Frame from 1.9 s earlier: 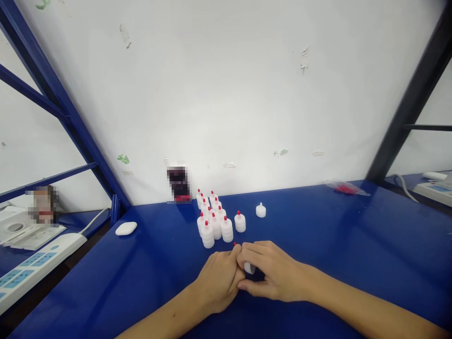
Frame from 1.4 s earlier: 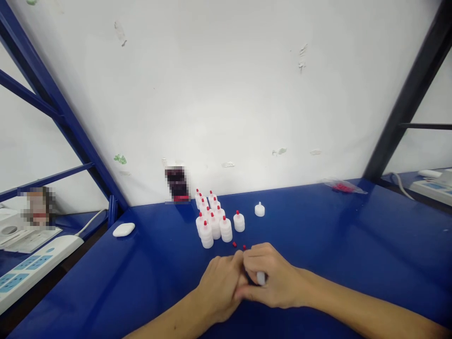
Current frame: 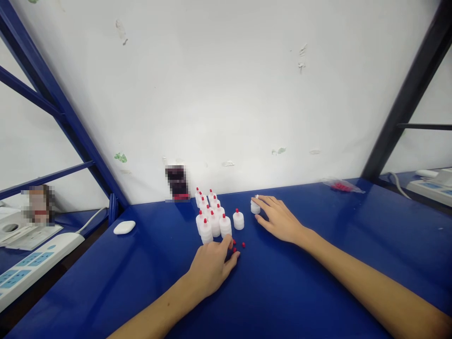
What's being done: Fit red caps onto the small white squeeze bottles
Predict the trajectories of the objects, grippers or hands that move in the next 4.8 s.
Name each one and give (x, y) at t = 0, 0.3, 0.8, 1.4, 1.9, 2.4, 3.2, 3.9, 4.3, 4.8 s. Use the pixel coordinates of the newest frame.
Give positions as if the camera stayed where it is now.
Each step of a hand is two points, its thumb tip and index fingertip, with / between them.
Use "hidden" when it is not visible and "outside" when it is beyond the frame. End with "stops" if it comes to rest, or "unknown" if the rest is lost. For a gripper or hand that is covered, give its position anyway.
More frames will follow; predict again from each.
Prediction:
white plastic nozzle top: (238, 217) (238, 217) (238, 217) (256, 236) (247, 250) (245, 261) (254, 199) stops
white plastic nozzle top: (239, 223) (239, 223) (239, 223) (239, 223) (239, 223) (239, 223) (239, 223) (246, 215) (244, 260) (244, 262)
small red cap: (237, 210) (237, 210) (237, 210) (245, 235) hidden hidden hidden hidden hidden hidden
left hand: (236, 253)/(231, 251) (237, 253)/(232, 251) (236, 253)/(233, 250) (238, 256)/(240, 253) (240, 260)/(238, 259) (240, 267)/(233, 269) (237, 254)/(229, 262) (235, 249)/(234, 251) (241, 262)/(238, 264) (243, 264)/(235, 265)
right hand: (258, 215)/(252, 199) (258, 217)/(250, 198) (249, 236)/(234, 219) (252, 244)/(253, 242) (240, 259)/(246, 261) (232, 283)/(245, 271) (258, 215)/(251, 196) (250, 233)/(242, 224) (243, 268)/(240, 270) (240, 272)/(237, 268)

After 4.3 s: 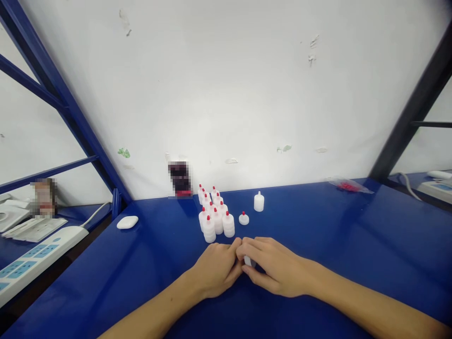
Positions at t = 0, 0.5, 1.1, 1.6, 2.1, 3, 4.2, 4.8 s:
white plastic nozzle top: (248, 260) (248, 261) (252, 269) (260, 194) stops
white plastic nozzle top: (244, 219) (244, 219) (244, 219) (244, 219) (244, 219) (253, 251) (273, 205) (269, 206)
left hand: (244, 260)/(240, 263) (246, 263)/(237, 263) (243, 265)/(238, 266) (241, 253)/(234, 262) (241, 254)/(231, 259) (241, 254)/(241, 250) (237, 249)/(232, 258) (241, 254)/(230, 257)
right hand: (246, 267)/(243, 270) (243, 272)/(240, 267) (238, 286)/(254, 278) (261, 207)/(257, 190) (261, 210)/(258, 198) (250, 251)/(246, 252) (267, 214)/(269, 212) (270, 217)/(266, 209)

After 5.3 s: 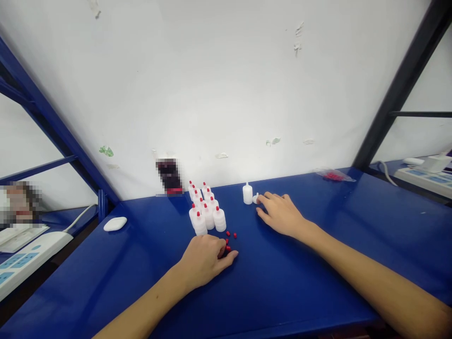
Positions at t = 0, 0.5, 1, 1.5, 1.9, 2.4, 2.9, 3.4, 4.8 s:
white plastic nozzle top: (219, 214) (219, 214) (218, 209) (239, 228) (239, 227) (235, 246) (255, 257) (258, 191) (253, 198)
white plastic nozzle top: hidden hidden hidden (219, 218) (219, 218) (219, 218) (219, 218) (219, 218) (235, 237)
small red cap: (218, 207) (218, 207) (217, 202) (223, 215) (229, 226) hidden hidden hidden hidden
small red cap: hidden hidden hidden (218, 212) (218, 212) (218, 212) (218, 212) (218, 212) (225, 235)
left hand: (233, 251)/(217, 262) (228, 251)/(224, 254) (225, 243)/(222, 249) (248, 289)/(228, 283) (230, 246)/(223, 254) (232, 250)/(227, 253) (223, 247)/(222, 251) (225, 240)/(226, 231) (226, 238)/(229, 234)
right hand: (259, 207)/(258, 206) (228, 241)/(213, 219) (225, 231)/(213, 211) (235, 232)/(235, 234) (231, 231)/(234, 235) (227, 256)/(231, 254) (236, 247)/(254, 255) (261, 197)/(256, 189) (233, 241)/(234, 238)

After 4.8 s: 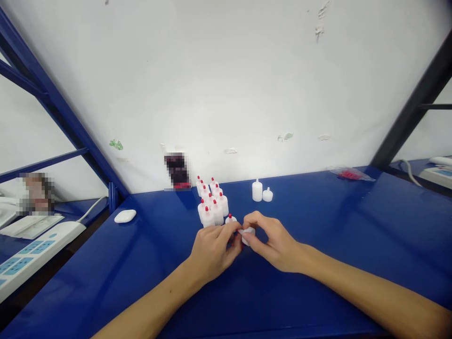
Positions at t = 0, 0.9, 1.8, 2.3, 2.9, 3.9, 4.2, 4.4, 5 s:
white plastic nozzle top: (248, 234) (272, 211) (269, 192) stops
white plastic nozzle top: (231, 221) (231, 221) (231, 221) (234, 218) (244, 235) (268, 185) stops
left hand: (238, 235)/(241, 231) (225, 233)/(224, 236) (236, 236)/(244, 221) (234, 234)/(237, 213) (235, 233)/(239, 228) (237, 236)/(238, 234) (239, 239)/(243, 225) (240, 242)/(245, 223) (237, 233)/(240, 216)
right hand: (246, 238)/(248, 236) (258, 209)/(265, 218) (270, 194)/(261, 187) (252, 222)/(237, 214) (244, 234)/(237, 233) (271, 191)/(265, 186) (274, 192)/(267, 185) (273, 192)/(266, 183) (248, 220)/(245, 213)

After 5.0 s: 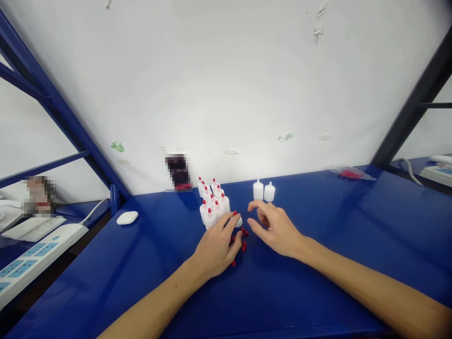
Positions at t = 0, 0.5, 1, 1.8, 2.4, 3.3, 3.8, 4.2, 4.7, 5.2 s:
white plastic nozzle top: (237, 220) (250, 232) (246, 241) (270, 190) (269, 184) stops
white plastic nozzle top: (210, 217) (210, 217) (210, 217) (217, 217) (210, 214) (205, 211) (255, 232) (254, 223) (274, 209) (261, 203)
small red cap: (210, 210) (210, 210) (210, 210) (209, 209) (209, 209) (229, 217) (244, 223) hidden hidden hidden
left hand: (239, 233)/(242, 216) (241, 236)/(246, 228) (244, 242)/(235, 249) (222, 221)/(223, 217) (210, 213)/(212, 211) (211, 212)/(210, 219) (243, 227)/(249, 228) (248, 230)/(247, 240) (242, 227)/(238, 242) (227, 231)/(235, 230)
right hand: (250, 220)/(246, 213) (244, 237)/(241, 228) (234, 257)/(244, 251) (271, 194)/(267, 180) (273, 195)/(269, 175) (256, 215)/(266, 223) (247, 243)/(249, 231) (248, 225)/(250, 229) (253, 212)/(266, 215) (262, 208)/(254, 204)

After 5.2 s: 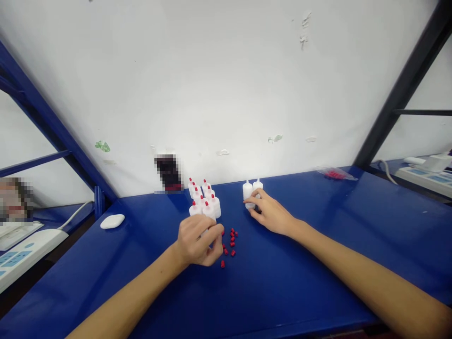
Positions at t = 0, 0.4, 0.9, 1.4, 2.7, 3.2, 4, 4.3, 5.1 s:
white plastic nozzle top: (202, 221) (202, 220) (201, 217) (241, 227) (253, 230) (267, 204) (250, 199) (249, 200) (246, 200)
white plastic nozzle top: hidden hidden hidden (204, 226) (204, 226) (204, 226) (204, 226) (203, 226) (237, 212)
left hand: (216, 233)/(223, 232) (207, 217)/(208, 214) (204, 215)/(212, 215) (232, 220)/(237, 222) (242, 225)/(242, 241) (233, 215)/(225, 232) (216, 207)/(209, 217) (209, 213)/(196, 219) (232, 207)/(219, 221)
right hand: (252, 209)/(244, 205) (250, 209)/(246, 205) (246, 212)/(239, 205) (239, 236)/(238, 225) (226, 240)/(253, 235) (252, 205)/(264, 210) (256, 199)/(247, 194) (254, 199)/(245, 198) (252, 207)/(242, 196)

